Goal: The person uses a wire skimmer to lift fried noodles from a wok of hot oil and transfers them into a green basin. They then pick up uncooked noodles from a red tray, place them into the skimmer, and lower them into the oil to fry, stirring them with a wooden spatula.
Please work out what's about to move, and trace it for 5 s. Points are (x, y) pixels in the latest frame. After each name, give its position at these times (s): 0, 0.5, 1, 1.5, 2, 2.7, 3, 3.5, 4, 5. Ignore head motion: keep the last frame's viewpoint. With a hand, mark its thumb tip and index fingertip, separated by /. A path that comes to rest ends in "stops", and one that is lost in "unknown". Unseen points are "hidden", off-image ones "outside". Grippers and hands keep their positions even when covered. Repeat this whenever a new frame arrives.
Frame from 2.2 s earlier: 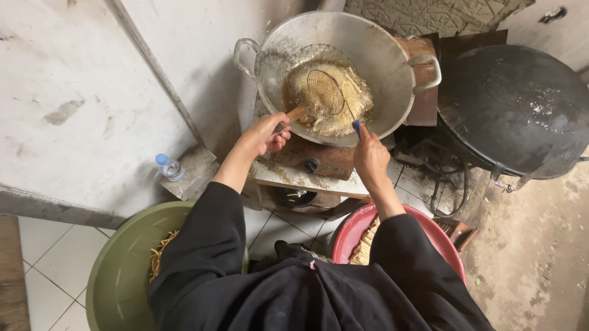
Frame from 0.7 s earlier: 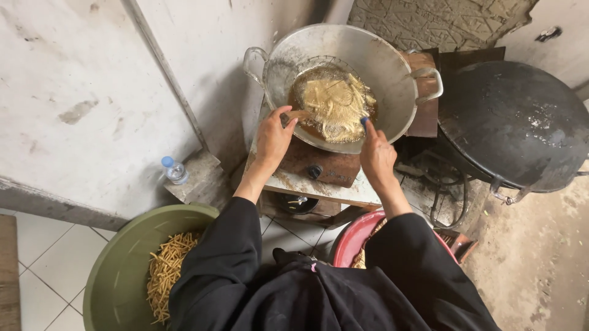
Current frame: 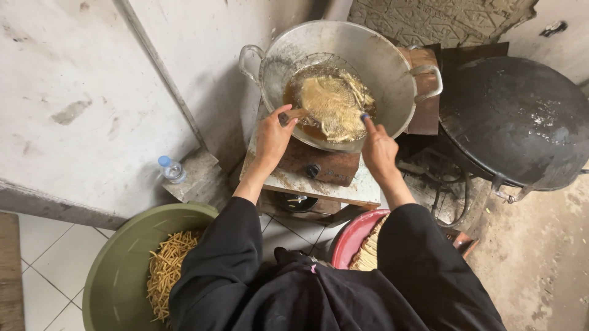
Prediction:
large wire skimmer with wooden handle: (318, 97) (318, 98) (317, 96) (315, 96) (313, 95) (315, 92) (313, 91) (317, 89) (310, 83) (311, 103)
small wire skimmer with blue handle: (350, 97) (358, 92) (352, 94) (357, 96) (347, 103) (345, 101) (359, 99) (354, 102) (365, 86) (371, 85)
left hand: (298, 125)/(292, 109) (295, 127)/(297, 116) (295, 122)/(296, 111) (295, 122)/(297, 112) (295, 120)/(298, 110) (303, 118)/(305, 108) (294, 112)/(297, 102) (297, 111)/(299, 103) (295, 108)/(296, 100) (288, 97)/(288, 91)
right hand: (372, 141)/(365, 120) (376, 135)/(371, 112) (384, 144)/(377, 123) (378, 144)/(373, 122) (370, 146)/(363, 126) (381, 151)/(372, 131) (389, 145)/(383, 126) (386, 148)/(382, 130) (393, 141)/(392, 121) (398, 142)/(398, 123)

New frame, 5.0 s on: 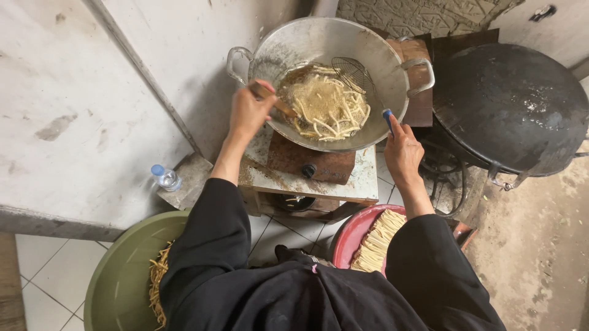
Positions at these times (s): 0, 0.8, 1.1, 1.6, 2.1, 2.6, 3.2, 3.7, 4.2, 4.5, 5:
large wire skimmer with wooden handle: (300, 103) (316, 66) (315, 61) (309, 50) (316, 61) (311, 47) (308, 45) (309, 46) (279, 47) (294, 68) (335, 74)
small wire skimmer with blue handle: (361, 81) (372, 80) (377, 75) (376, 61) (352, 69) (358, 58) (339, 66) (344, 74) (385, 73) (392, 69) (403, 43)
left hand: (276, 99)/(276, 92) (301, 127)/(310, 126) (293, 132)/(304, 132) (285, 130)/(298, 133) (292, 138)/(307, 144) (288, 130)/(299, 131) (284, 131)/(291, 133) (283, 130)/(289, 134) (248, 99)/(243, 98) (220, 103)/(210, 104) (247, 139)/(249, 143)
right hand: (391, 137)/(390, 118) (392, 138)/(396, 119) (392, 138)/(395, 118) (387, 131)/(393, 109) (374, 122)/(375, 103) (378, 127)/(382, 105) (367, 127)/(368, 106) (376, 134)/(377, 114) (400, 132)/(406, 116) (407, 137)/(414, 120) (414, 127)/(424, 106)

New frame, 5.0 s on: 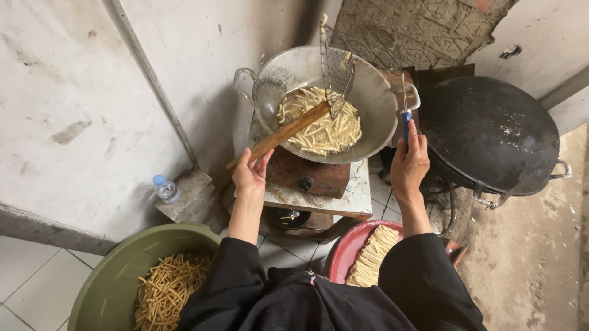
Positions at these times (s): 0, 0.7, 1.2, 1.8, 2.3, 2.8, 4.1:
large wire skimmer with wooden handle: (332, 92) (327, 94) (331, 100) (329, 99) (329, 98) (326, 97) (320, 94)
small wire skimmer with blue handle: (392, 66) (354, 46) (351, 36) (344, 47) (341, 43) (348, 39) (352, 58)
left hand: (249, 149)/(250, 154) (252, 155)/(256, 162) stops
right hand: (403, 139)/(412, 120) (386, 122)/(390, 100) (391, 96)/(392, 77) (392, 112)/(390, 91) (388, 110)/(387, 89) (393, 110)/(395, 89) (381, 140)/(384, 121)

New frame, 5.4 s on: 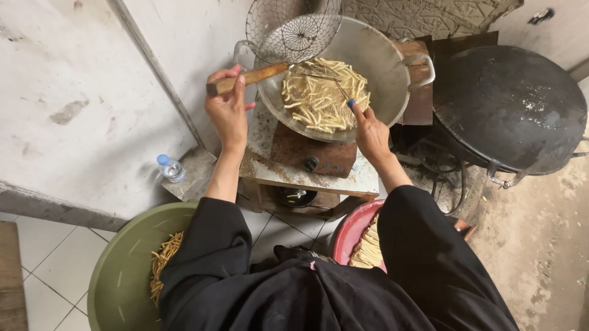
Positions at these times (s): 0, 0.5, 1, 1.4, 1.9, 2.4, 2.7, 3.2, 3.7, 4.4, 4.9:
large wire skimmer with wooden handle: (290, 44) (293, 51) (285, 53) (284, 57) (278, 55) (276, 53) (277, 54) (281, 52) (277, 48) (273, 53) (277, 49)
small wire skimmer with blue handle: (329, 79) (337, 89) (333, 94) (348, 102) (344, 107) (329, 90) (342, 100) (395, 75) (345, 111) (344, 101) (336, 107)
left hand: (242, 76)/(237, 76) (261, 81)/(257, 81) (262, 85)/(259, 84) (268, 91)/(264, 90) (269, 93)/(265, 90) (270, 88)/(266, 83) (272, 87)/(269, 84) (279, 97)/(279, 94) (276, 94)/(277, 92) (271, 90)/(271, 87) (274, 94)/(273, 91)
right hand: (363, 124)/(353, 105) (380, 127)/(367, 112) (378, 129)/(362, 116) (403, 133)/(387, 119) (390, 141)/(380, 125) (369, 125)/(356, 112) (389, 127)/(373, 115) (415, 110)/(416, 101) (373, 120)/(370, 121) (366, 154)/(364, 133) (371, 166)/(369, 147)

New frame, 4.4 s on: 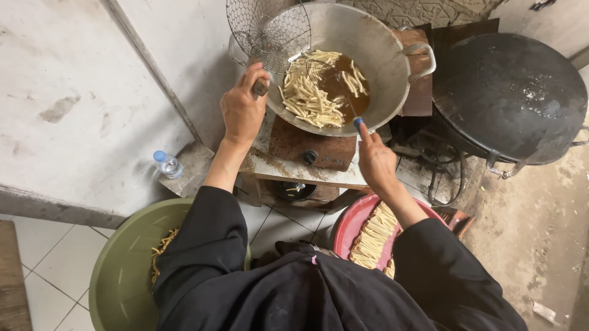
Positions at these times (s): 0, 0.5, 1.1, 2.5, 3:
small wire skimmer with blue handle: (341, 94) (333, 99) (327, 101) (345, 70) (356, 79)
left hand: (266, 83)/(266, 81) (270, 87)/(268, 84) (268, 86)/(268, 82) (268, 88)/(269, 84) (276, 94)/(275, 88)
right hand: (364, 147)/(362, 126) (370, 160)/(367, 140) (363, 147)/(355, 130) (390, 95)/(377, 84) (410, 96)/(390, 85)

